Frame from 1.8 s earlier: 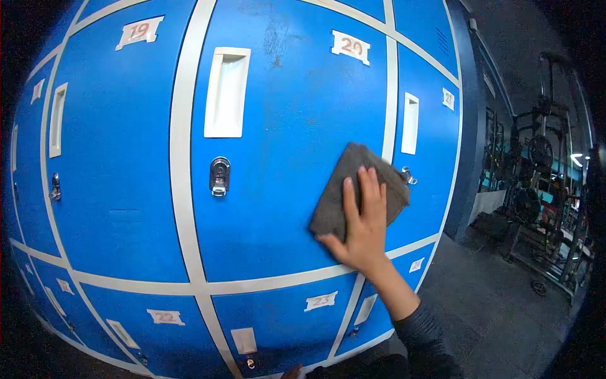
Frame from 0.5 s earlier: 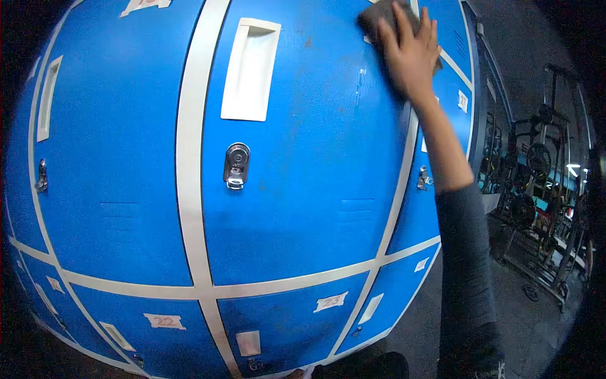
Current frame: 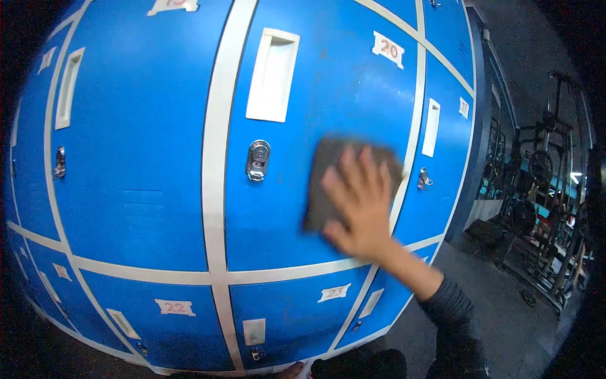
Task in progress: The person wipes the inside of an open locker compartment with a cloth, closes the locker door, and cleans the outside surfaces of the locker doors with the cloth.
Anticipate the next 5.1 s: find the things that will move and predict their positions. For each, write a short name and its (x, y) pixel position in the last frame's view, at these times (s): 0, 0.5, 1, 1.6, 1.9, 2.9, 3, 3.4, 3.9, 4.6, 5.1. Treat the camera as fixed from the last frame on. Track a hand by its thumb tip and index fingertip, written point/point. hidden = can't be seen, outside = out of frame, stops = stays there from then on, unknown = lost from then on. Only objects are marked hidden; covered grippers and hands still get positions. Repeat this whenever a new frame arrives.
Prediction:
dark gray cleaning cloth: (348, 184) (365, 30) (326, 172) (335, 16) (329, 37) (327, 0) (289, 8) (262, 23) (327, 28) (415, 93) (412, 117)
left hand: (309, 378)/(312, 373) (307, 375)/(307, 370) (309, 376)/(307, 368) (306, 375)/(307, 365) (308, 374)/(307, 367) (306, 375)/(310, 370) (307, 376)/(309, 370) outside/(310, 371) (302, 378)/(305, 366) (305, 378)/(305, 361) (306, 377)/(306, 359)
right hand: (319, 225)/(323, 173) (344, 33)/outside (301, 218)/(291, 165) (310, 26)/outside (294, 63)/(302, 14) outside (257, 19)/outside (230, 48)/(222, 3) (297, 47)/(302, 1) (396, 91)/(414, 62) (386, 121)/(415, 87)

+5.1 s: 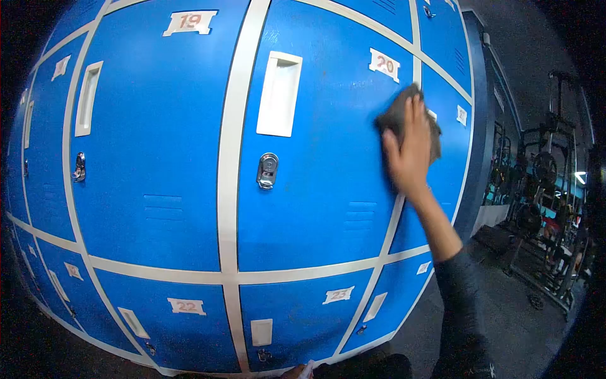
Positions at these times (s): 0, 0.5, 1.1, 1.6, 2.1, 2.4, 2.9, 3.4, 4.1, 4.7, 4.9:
dark gray cleaning cloth: (407, 128) (380, 185) (389, 127) (376, 157) (403, 115) (348, 266) (408, 74) (315, 285) (410, 93) (351, 231) (382, 98)
left hand: outside/(311, 362) outside/(312, 365) outside/(307, 361) (299, 372)/(311, 366) (306, 378)/(307, 362) (302, 377)/(310, 366) (307, 378)/(307, 361) outside/(307, 365) outside/(310, 362) (303, 378)/(316, 372) (311, 378)/(312, 369)
right hand: (383, 133)/(410, 100) (359, 207)/(363, 161) (366, 132)/(391, 95) (371, 185)/(353, 149) (383, 115)/(404, 83) (349, 289)/(322, 281) (392, 60)/(404, 37) (320, 305)/(289, 296) (390, 80)/(406, 55) (342, 263)/(321, 236) (360, 106)/(366, 63)

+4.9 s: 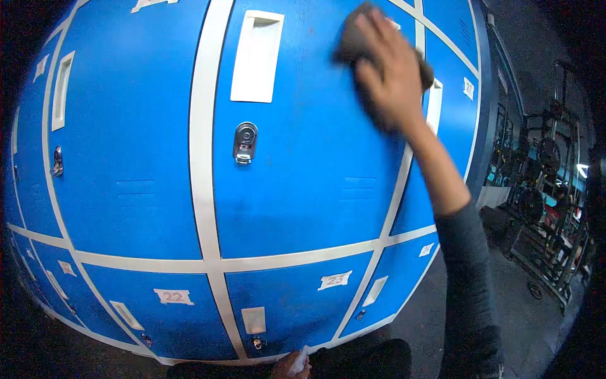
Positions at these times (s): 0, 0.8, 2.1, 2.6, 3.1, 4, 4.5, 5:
dark gray cleaning cloth: (381, 59) (300, 251) (333, 61) (309, 133) (302, 129) (331, 256) (421, 47) (353, 255)
left hand: (308, 366)/(310, 356) (299, 363)/(308, 366) (300, 355)/(306, 368) (309, 367)/(307, 356) (305, 367)/(306, 349) (302, 366)/(308, 362) (307, 365)/(307, 351) (301, 367)/(310, 360)
right hand: (355, 68)/(361, 20) (311, 276)/(273, 264) (320, 93)/(301, 40) (292, 175)/(278, 113) (308, 167)/(263, 123) (342, 282)/(308, 277) (403, 32)/(418, 11) (346, 281)/(326, 263)

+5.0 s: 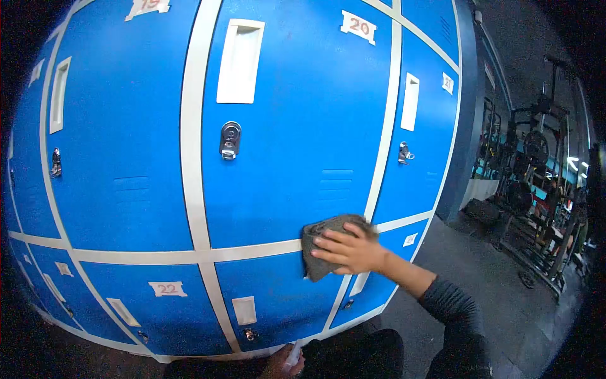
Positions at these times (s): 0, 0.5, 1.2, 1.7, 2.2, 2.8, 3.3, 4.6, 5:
dark gray cleaning cloth: (336, 244) (375, 29) (291, 210) (345, 13) (284, 250) (341, 29) (275, 260) hidden hidden
clear plastic spray bottle: (294, 356) (292, 354) (294, 356) (294, 354) (294, 357) (293, 356) (293, 356) (248, 294) (282, 271)
left hand: (293, 357)/(302, 350) (298, 357)/(300, 344) (296, 354)/(299, 354) (298, 357)/(300, 347) (291, 354)/(297, 359) (299, 356)/(297, 348) (298, 358)/(298, 357) (253, 282)/(184, 200) (289, 261)/(254, 162)
right hand: (331, 270)/(310, 252) (351, 14)/outside (307, 244)/(269, 233) outside (296, 276)/(260, 270) (305, 12)/outside (288, 286)/(246, 274) (338, 344)/(331, 335) (368, 323)/(355, 317)

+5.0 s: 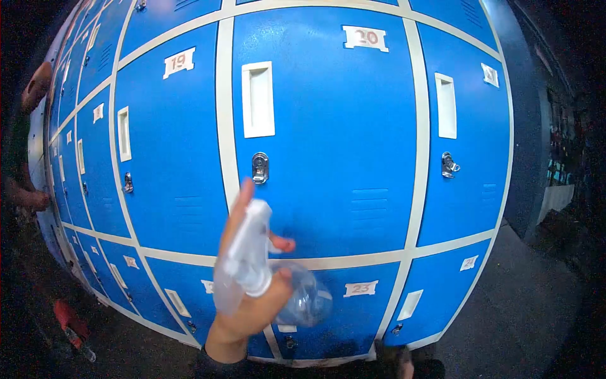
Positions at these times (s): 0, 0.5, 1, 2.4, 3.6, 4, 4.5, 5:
dark gray cleaning cloth: hidden (425, 244) (314, 75) (330, 33) (320, 100) (319, 240) (335, 64) (306, 249)
clear plastic spray bottle: (270, 277) (342, 351) hidden (341, 362) (336, 366) stops
left hand: (284, 271)/(250, 188) (342, 366)/(351, 342) (342, 366)/(350, 348) (339, 373)/(343, 356) (336, 372)/(338, 354) (328, 368)/(333, 352) (335, 371)/(340, 353) (333, 374)/(338, 356)
right hand: (406, 351)/(396, 342) (420, 255)/(443, 199) (297, 84)/(290, 43) (305, 37)/outside (308, 119)/(300, 68) (323, 271)/(288, 250) (317, 74)/(309, 34) (319, 278)/(278, 258)

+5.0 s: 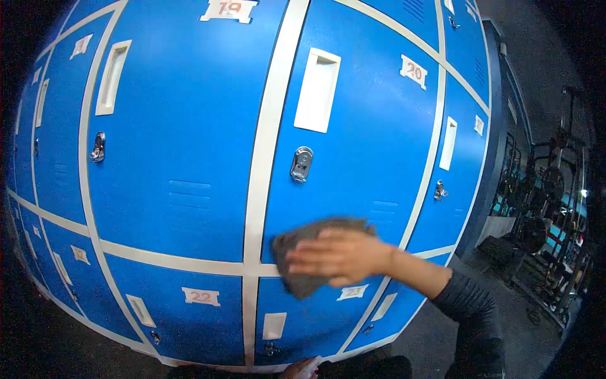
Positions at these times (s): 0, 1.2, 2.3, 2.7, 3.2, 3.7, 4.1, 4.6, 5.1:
dark gray cleaning cloth: (318, 254) (362, 153) (355, 32) (332, 60) (340, 42) (330, 59) (337, 56) (337, 49) (370, 42)
right hand: (327, 283)/(292, 263) (354, 182)/(337, 135) (328, 18)/outside (307, 62)/(308, 16) (319, 36)/outside (303, 59)/(300, 14) (314, 58)/(308, 16) (310, 36)/outside (345, 23)/outside

